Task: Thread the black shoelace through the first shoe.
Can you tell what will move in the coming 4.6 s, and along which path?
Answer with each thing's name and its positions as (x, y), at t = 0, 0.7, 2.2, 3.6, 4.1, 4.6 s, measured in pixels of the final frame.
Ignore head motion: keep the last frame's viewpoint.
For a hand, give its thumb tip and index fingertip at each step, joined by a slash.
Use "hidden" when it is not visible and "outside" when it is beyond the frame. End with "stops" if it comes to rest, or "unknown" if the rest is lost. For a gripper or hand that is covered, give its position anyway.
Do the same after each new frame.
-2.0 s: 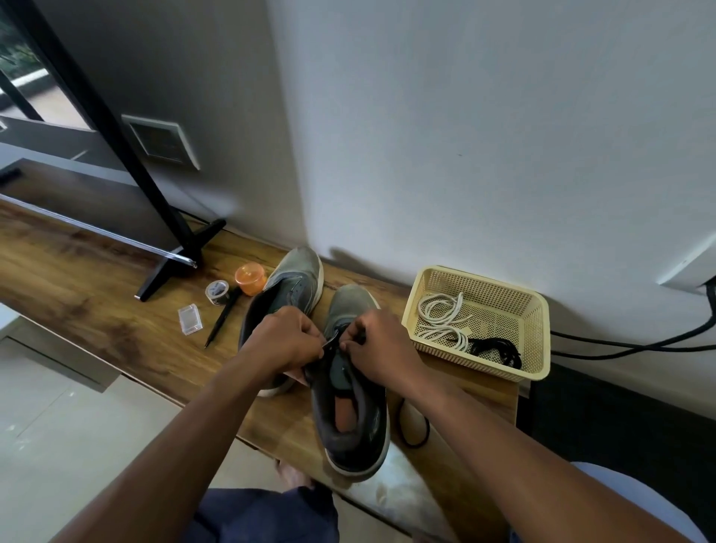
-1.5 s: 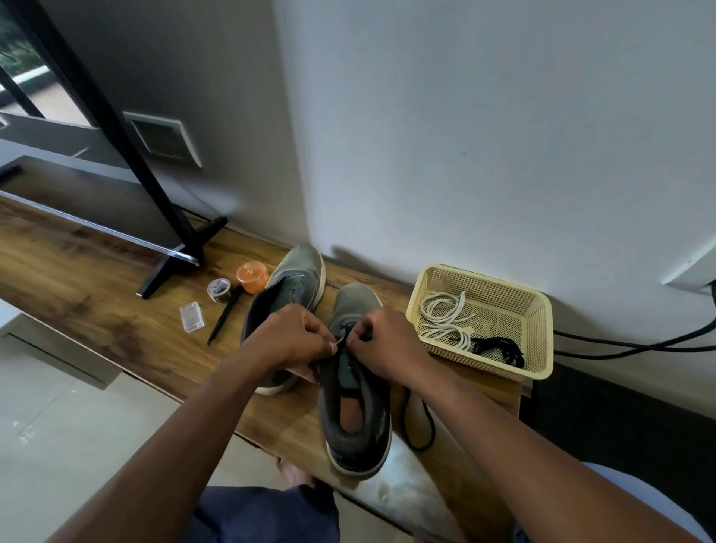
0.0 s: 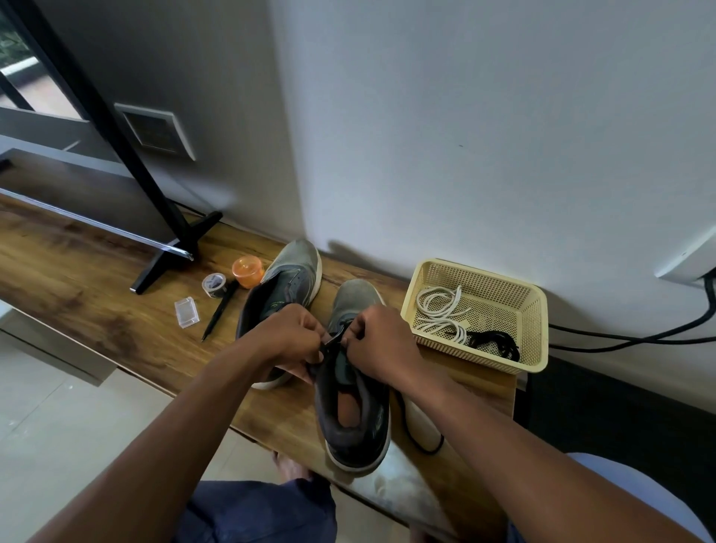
black shoelace: (333, 339) (336, 331) (329, 324) (311, 293) (313, 335) (314, 374)
left hand: (306, 360)/(334, 358) (330, 332)/(331, 336) (326, 307)/(315, 320) (287, 271)/(288, 270) (309, 326)/(304, 333) (333, 314)/(331, 303)
right hand: (352, 339)/(353, 348) (336, 326)/(342, 327) (328, 350)/(330, 324) (330, 348)/(343, 317) (333, 351)/(349, 303) (333, 350)/(347, 301)

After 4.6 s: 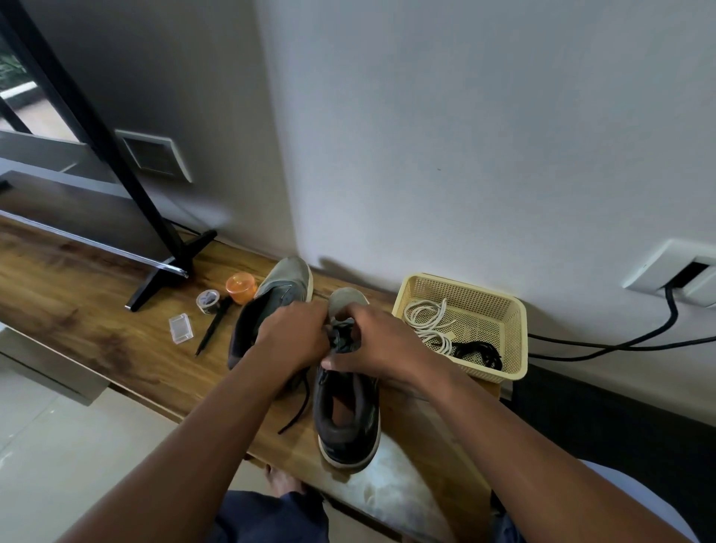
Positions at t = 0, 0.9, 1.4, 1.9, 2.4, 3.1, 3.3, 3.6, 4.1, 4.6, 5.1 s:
black shoelace: (305, 386) (337, 305) (350, 275) (320, 297) (311, 342) (365, 344) (366, 344) (366, 344) (358, 344) (360, 341) (371, 330)
left hand: (323, 327)/(322, 317) (287, 233)/(289, 253) (210, 233)/(225, 272) (182, 217)/(192, 223) (339, 305)/(341, 305) (353, 344)/(351, 347) (355, 339)/(352, 343) (357, 339)/(351, 347) (347, 342)/(356, 340) (352, 350)/(367, 339) (367, 356)/(377, 335)
right hand: (323, 362)/(336, 315) (337, 256)/(335, 266) (362, 251)/(361, 257) (343, 302)/(342, 300) (344, 374)/(366, 358) (381, 362)/(362, 349) (387, 363)/(364, 351) (385, 361)/(363, 348) (364, 354)/(359, 347) (371, 342)/(370, 343) (385, 333)/(382, 332)

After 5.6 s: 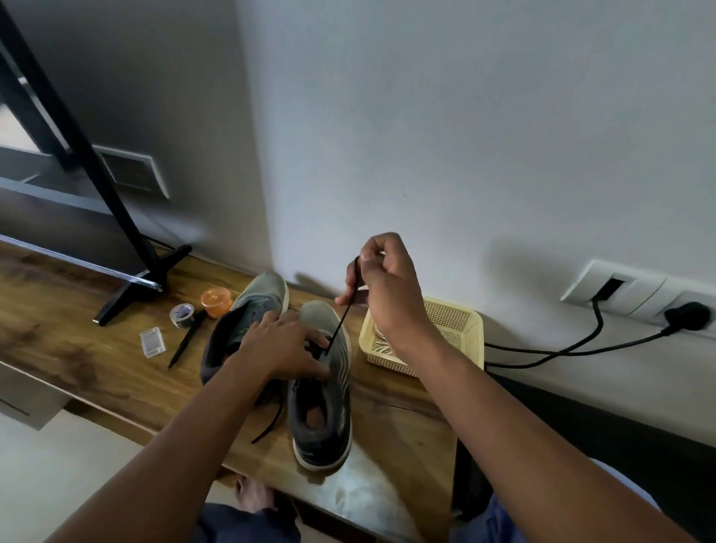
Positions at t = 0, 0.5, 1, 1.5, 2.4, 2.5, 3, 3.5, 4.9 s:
black shoelace: (341, 324) (359, 318) (381, 322) (385, 327) (309, 345) (306, 348) (291, 367) (295, 365) (291, 328)
left hand: (330, 375)/(331, 342) (330, 378)/(331, 343) (330, 378)/(331, 344) (331, 377)/(331, 343) (313, 366)/(294, 362) (307, 365)/(291, 367) (285, 367)/(289, 367) (294, 365)/(295, 364) (257, 286)/(263, 277)
right hand: (370, 261)/(365, 261) (398, 213)/(395, 216) (481, 157)/(480, 158) (486, 146)/(487, 145) (313, 338)/(308, 336) (312, 346)/(310, 346) (309, 364)/(312, 369) (308, 367)/(315, 368) (295, 356)/(308, 352)

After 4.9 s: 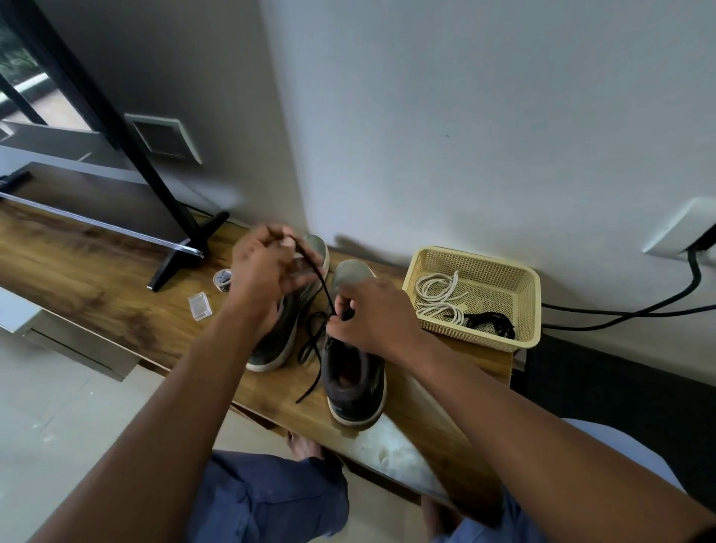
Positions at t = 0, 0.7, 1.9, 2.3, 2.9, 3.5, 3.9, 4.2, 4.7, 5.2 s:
black shoelace: (326, 291) (317, 341) (318, 335) (328, 294) (323, 339) (333, 326) (347, 292) (350, 289) (348, 316) (345, 323)
left hand: (288, 248)/(293, 238) (330, 316)/(328, 326) (318, 306)/(317, 328) (318, 256)/(312, 267) (316, 318)/(304, 340) (337, 282)/(321, 308) (278, 205)/(283, 246) (258, 209)/(259, 238) (376, 281)/(368, 279) (375, 305)/(365, 296)
right hand: (332, 319)/(345, 315) (333, 322)/(343, 317) (336, 332)/(344, 319) (335, 338)/(338, 313) (337, 334)/(341, 315) (351, 305)/(337, 296) (333, 248)/(336, 253) (351, 221)/(355, 250) (350, 239)/(350, 253) (342, 259)/(358, 268)

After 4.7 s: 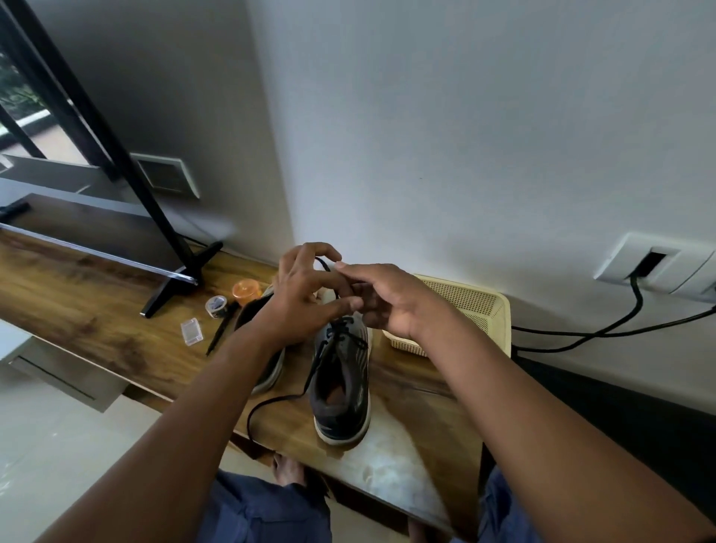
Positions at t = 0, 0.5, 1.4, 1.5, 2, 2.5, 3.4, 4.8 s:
black shoelace: (332, 336) (330, 342) (336, 331) (335, 332) (333, 327) (322, 335) (336, 344) (347, 334)
left hand: (358, 303)/(351, 302) (357, 325)/(348, 318) (310, 251)/(312, 272) (324, 266)/(320, 287) (267, 236)/(285, 244) (296, 293)/(294, 319) (335, 339)/(335, 345) (337, 342)/(339, 344)
right hand: (334, 266)/(335, 279) (328, 284)/(342, 291) (322, 291)/(330, 290) (323, 290)/(329, 290) (343, 305)/(351, 319) (320, 305)/(293, 286) (348, 352)/(349, 348) (354, 335)/(354, 334)

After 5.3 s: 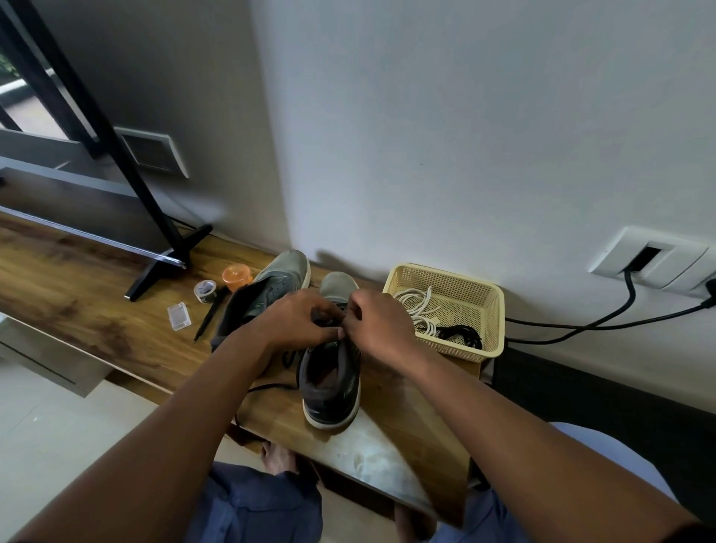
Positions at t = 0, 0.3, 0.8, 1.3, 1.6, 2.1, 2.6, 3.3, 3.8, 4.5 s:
black shoelace: (341, 319) (342, 315) (341, 314) (340, 302) (354, 271) (352, 257) (361, 296) (332, 319) stops
left hand: (341, 331)/(346, 318) (334, 335)/(343, 319) (328, 335)/(345, 324) (324, 339)/(345, 327) (325, 339)/(345, 325) (326, 342)/(346, 326) (326, 341)/(332, 323) (325, 334)/(317, 324) (303, 330)/(297, 336) (308, 329)/(304, 332)
right hand: (347, 313)/(352, 317) (357, 285)/(359, 292) (345, 319)/(350, 316) (356, 266)/(351, 282) (377, 204)/(375, 211) (370, 155)/(369, 166) (379, 248)/(379, 262) (336, 344)/(345, 332) (354, 339)/(360, 318) (342, 274)/(322, 281)

